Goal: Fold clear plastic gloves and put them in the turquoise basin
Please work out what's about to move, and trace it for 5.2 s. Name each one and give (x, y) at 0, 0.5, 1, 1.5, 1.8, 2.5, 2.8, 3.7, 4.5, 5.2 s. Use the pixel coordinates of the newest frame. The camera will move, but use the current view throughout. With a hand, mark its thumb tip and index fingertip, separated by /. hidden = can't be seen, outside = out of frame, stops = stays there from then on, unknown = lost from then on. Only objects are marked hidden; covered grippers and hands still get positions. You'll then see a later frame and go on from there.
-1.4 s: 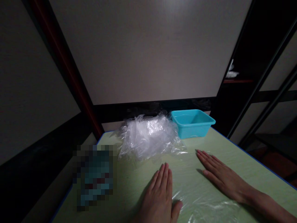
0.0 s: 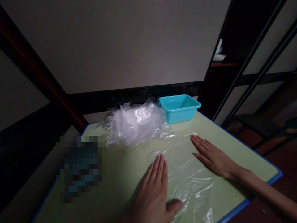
left hand: (180, 204)/(167, 163) outside outside outside outside outside outside (196, 194)/(199, 200) (176, 169)/(181, 169) (199, 210)/(199, 198)
right hand: (194, 156)/(190, 139) (195, 155)/(190, 137) (199, 150)/(194, 135) (186, 185)/(176, 161) (197, 161)/(191, 143) (210, 147)/(205, 134) (210, 148)/(205, 135) (212, 146)/(206, 133) (216, 215)/(197, 186) (214, 219)/(198, 187)

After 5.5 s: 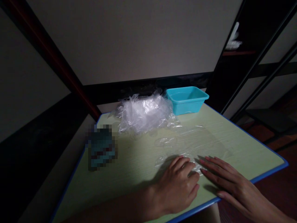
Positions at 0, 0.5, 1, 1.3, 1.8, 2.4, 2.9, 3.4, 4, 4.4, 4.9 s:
clear plastic glove: (191, 151) (192, 152) (192, 151) (191, 154) (187, 158) (184, 157) (184, 160) (186, 162) stops
left hand: (201, 186)/(200, 179) (201, 185)/(199, 179) (191, 173)/(181, 144) (189, 178)/(180, 147) (174, 171)/(174, 141) (163, 126)/(165, 129) (166, 144)/(170, 146) (167, 147)/(172, 146) (174, 154)/(178, 143) (181, 158)/(181, 140) (180, 157)/(181, 141)
right hand: (214, 195)/(200, 172) (227, 185)/(212, 171) (227, 179)/(214, 166) (227, 175)/(213, 163) (194, 133)/(187, 130) (190, 123)/(187, 124) (190, 130)/(184, 131) (189, 133)/(184, 136) (190, 130)/(186, 132) (189, 130)/(187, 132) (191, 127)/(189, 129)

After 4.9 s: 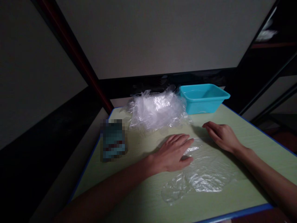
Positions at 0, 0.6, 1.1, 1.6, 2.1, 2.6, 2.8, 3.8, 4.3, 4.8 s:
left hand: (192, 159)/(194, 142) (182, 145)/(186, 137) (181, 140)/(183, 139) (179, 139)/(184, 137) (178, 138)/(181, 139) (180, 139)/(181, 142) (184, 144)/(186, 141) (189, 151)/(188, 150) (187, 149)/(188, 148) (178, 143)/(181, 145)
right hand: (206, 128)/(203, 130) (212, 122)/(209, 126) (216, 120)/(213, 126) (213, 121)/(211, 127) (208, 131)/(210, 130) (207, 131)/(211, 124) (207, 127)/(204, 121) (196, 154)/(189, 130) (206, 139)/(201, 121) (206, 149)/(204, 119)

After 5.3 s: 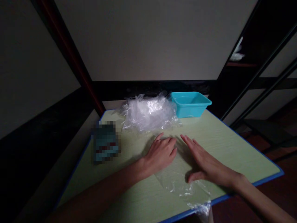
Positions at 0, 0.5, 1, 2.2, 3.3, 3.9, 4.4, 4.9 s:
clear plastic glove: (181, 177) (178, 167) (182, 166) (189, 169) (189, 170) (190, 171) (190, 173) (190, 174)
left hand: (176, 149)/(176, 145) (206, 214)/(214, 195) (200, 218)/(228, 202) (188, 172)/(197, 165) (180, 145)/(188, 148) (168, 130)/(182, 138) (174, 135)/(186, 146) (169, 131)/(184, 141)
right hand: (188, 183)/(186, 139) (186, 136)/(181, 119) (183, 129)/(179, 126) (184, 132)/(177, 130) (187, 126)/(181, 122) (202, 130)/(192, 141) (196, 137)/(187, 148) (206, 145)/(203, 150)

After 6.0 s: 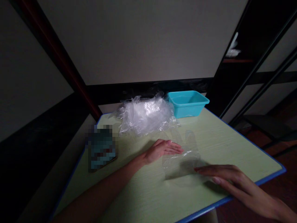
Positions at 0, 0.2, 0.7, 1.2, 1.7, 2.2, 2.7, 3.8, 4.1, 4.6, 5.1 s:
clear plastic glove: (183, 161) (184, 156) (181, 142) (181, 144) (182, 147) (181, 147) (181, 148) (182, 149) (183, 149) (183, 148) (181, 148)
left hand: (172, 140)/(182, 149) (169, 139)/(183, 152) (177, 147)/(182, 151) (173, 140)/(179, 144) (171, 143)/(179, 147) (171, 143)/(178, 147) (171, 143)/(178, 147) (178, 150)/(184, 145) (177, 149)/(184, 145) (177, 148)/(181, 145) (167, 141)/(163, 133)
right hand: (213, 181)/(197, 174) (207, 157)/(197, 162) (204, 139)/(191, 130) (193, 148)/(185, 131) (195, 145)/(189, 129) (195, 152)/(185, 130) (197, 155)/(186, 129) (197, 158)/(185, 129) (198, 147)/(191, 125) (197, 137)/(196, 125) (194, 138)/(195, 127)

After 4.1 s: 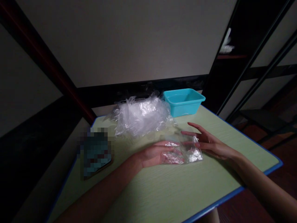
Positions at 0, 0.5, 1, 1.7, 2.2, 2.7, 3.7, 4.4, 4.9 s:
clear plastic glove: (181, 150) (180, 148) (179, 148) (177, 148) (178, 149) (178, 149) (178, 149) (176, 150) (174, 151)
left hand: (175, 149)/(181, 146) (174, 149)/(179, 145) (164, 142)/(160, 133) (161, 142)/(154, 124) (168, 150)/(171, 139) (169, 160)/(173, 141) (166, 180)/(177, 160) (164, 173)/(171, 157) (163, 174)/(170, 155)
right hand: (196, 146)/(188, 123) (194, 136)/(193, 123) (191, 138)/(192, 126) (191, 138)/(190, 129) (189, 145)/(186, 134) (192, 158)/(182, 143) (202, 190)/(190, 158) (204, 170)/(193, 169) (199, 163)/(191, 161)

